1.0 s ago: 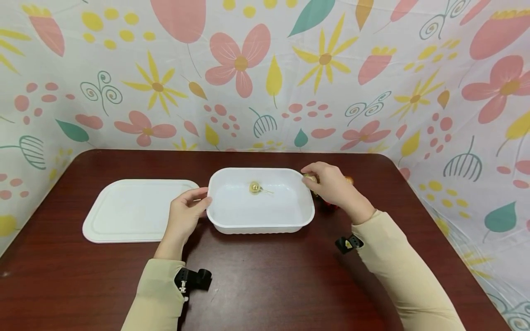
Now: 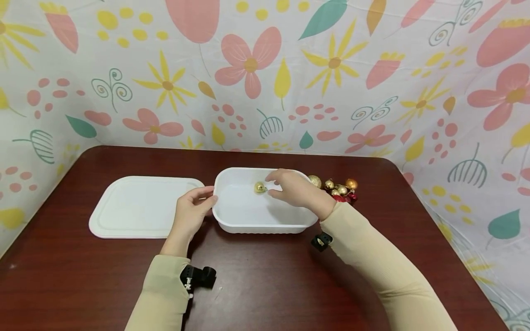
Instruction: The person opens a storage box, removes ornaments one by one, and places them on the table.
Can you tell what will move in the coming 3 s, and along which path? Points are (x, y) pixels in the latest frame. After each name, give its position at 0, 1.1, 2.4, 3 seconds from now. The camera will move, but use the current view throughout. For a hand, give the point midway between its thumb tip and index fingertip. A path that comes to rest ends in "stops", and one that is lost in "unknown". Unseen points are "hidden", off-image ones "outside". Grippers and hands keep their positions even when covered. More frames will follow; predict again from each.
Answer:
small gold ball ornament with string: (260, 188) (265, 196) (307, 178) (333, 182)
right hand: (275, 187) (272, 200) (314, 179) (344, 180)

